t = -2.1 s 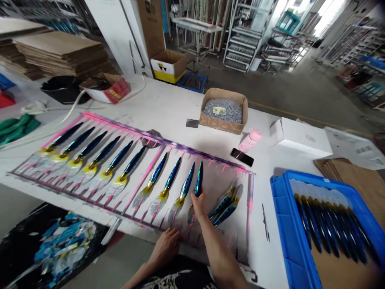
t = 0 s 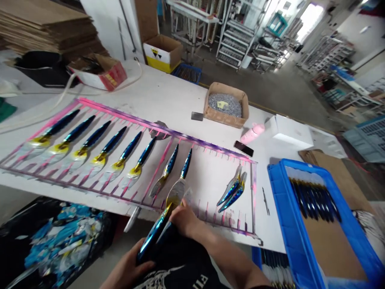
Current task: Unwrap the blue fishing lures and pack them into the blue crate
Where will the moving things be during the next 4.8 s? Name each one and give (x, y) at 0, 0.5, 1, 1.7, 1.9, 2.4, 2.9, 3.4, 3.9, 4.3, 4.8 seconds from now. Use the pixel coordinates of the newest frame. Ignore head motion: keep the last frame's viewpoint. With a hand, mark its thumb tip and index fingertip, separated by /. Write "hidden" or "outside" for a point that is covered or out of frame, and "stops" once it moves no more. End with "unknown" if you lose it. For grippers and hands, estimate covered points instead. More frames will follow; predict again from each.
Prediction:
blue fishing lure: (153, 237) (216, 186) (217, 180) (215, 189) stops
blue fishing lure: (165, 233) (219, 188) (223, 191) stops
blue fishing lure: (185, 167) (185, 167) (185, 167) (184, 168) (185, 166) (149, 207) (142, 216) (139, 181) (142, 180) (123, 191) (122, 236)
blue fishing lure: (170, 165) (170, 165) (170, 165) (170, 165) (170, 165) (170, 165) (170, 165) (170, 162) (168, 160) (142, 182) (135, 235)
left hand: (153, 263)/(154, 246) (214, 201)/(212, 196) (213, 191)/(213, 187) (168, 215)/(171, 213) (166, 217)/(172, 214) (143, 216)/(153, 213) (136, 234)/(140, 231) (142, 193)/(142, 195) (143, 196)/(142, 197) (127, 205)/(130, 207) (118, 260)/(122, 248)
right hand: (176, 222)/(173, 227) (230, 192)/(227, 178) (238, 192)/(234, 184) (176, 172)/(177, 173) (178, 170)/(179, 172) (157, 208)/(154, 199) (160, 202)/(157, 185) (162, 169)/(163, 170) (156, 163)/(159, 163) (142, 195)/(138, 187) (144, 221)/(140, 222)

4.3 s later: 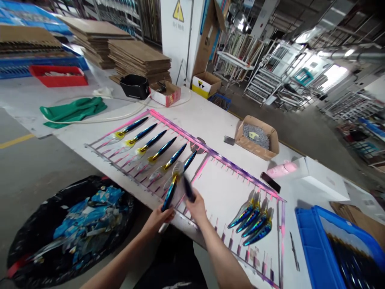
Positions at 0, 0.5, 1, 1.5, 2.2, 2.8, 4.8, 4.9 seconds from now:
blue fishing lure: (170, 193) (170, 237) (224, 205) (234, 203) (230, 208) stops
blue fishing lure: (188, 189) (177, 240) (229, 208) (239, 211) (236, 213) stops
blue fishing lure: (188, 161) (188, 161) (188, 161) (188, 161) (187, 165) (140, 188) (172, 189) (203, 190)
blue fishing lure: (174, 158) (174, 158) (174, 158) (174, 158) (174, 158) (174, 158) (176, 195) (208, 195)
left hand: (175, 208)/(173, 210) (169, 259)/(167, 249) (220, 219)/(221, 215) (229, 214)/(229, 204) (169, 194)/(170, 194) (141, 186)/(149, 190) (167, 203)/(167, 200) (201, 202)/(200, 203)
right hand: (187, 201)/(185, 193) (183, 228)/(179, 229) (233, 200)/(230, 199) (249, 205)/(241, 202) (182, 172)/(184, 169) (150, 189)/(147, 181) (193, 188)/(188, 185) (218, 198)/(217, 185)

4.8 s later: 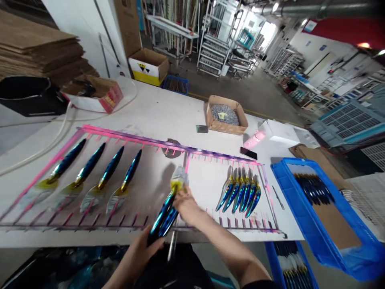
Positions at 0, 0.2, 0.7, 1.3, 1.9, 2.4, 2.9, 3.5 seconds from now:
blue fishing lure: (162, 215) (197, 195) (208, 183) (214, 195) stops
blue fishing lure: (170, 218) (203, 197) (219, 194) stops
blue fishing lure: (131, 172) (131, 172) (131, 172) (131, 172) (133, 169) (58, 281) (46, 229) (61, 197)
left hand: (163, 237)/(162, 231) (199, 210)/(198, 210) (214, 195)/(211, 198) (160, 209)/(163, 207) (102, 223)/(108, 222) (38, 247)/(61, 238) (50, 244)/(56, 241) (60, 214)/(57, 219)
right hand: (186, 202)/(178, 202) (213, 197)/(208, 184) (232, 214)/(229, 204) (159, 189)/(164, 178) (119, 176)/(120, 179) (80, 253)/(60, 256) (85, 190)/(97, 172) (93, 176)/(102, 171)

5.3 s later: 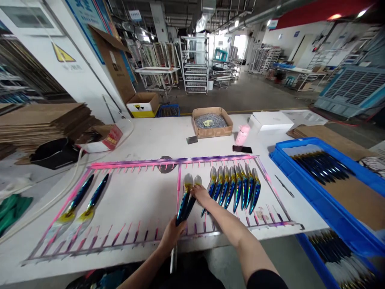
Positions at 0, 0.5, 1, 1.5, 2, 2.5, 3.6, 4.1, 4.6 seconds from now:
blue fishing lure: (183, 208) (195, 193) hidden hidden hidden hidden hidden hidden (177, 205)
blue fishing lure: (189, 206) (203, 198) hidden hidden hidden hidden hidden hidden (181, 200)
blue fishing lure: (96, 197) (96, 197) (96, 197) (96, 198) outside (14, 266) (40, 236) (76, 238) (119, 239)
blue fishing lure: (79, 197) (79, 197) (79, 197) (79, 197) (79, 197) (79, 197) (48, 206) outside (126, 241)
left hand: (187, 220)/(185, 222) (197, 209)/(195, 205) (122, 230)/(126, 225) (96, 244)/(103, 238) outside/(44, 285) (9, 274)/(16, 277) (30, 250)/(36, 248) unknown
right hand: (190, 197)/(190, 194) (209, 189)/(203, 189) (146, 190)/(152, 185) (74, 205)/(80, 203) outside (42, 221)/(55, 202) (29, 222)/(34, 216) outside (132, 226)/(128, 226)

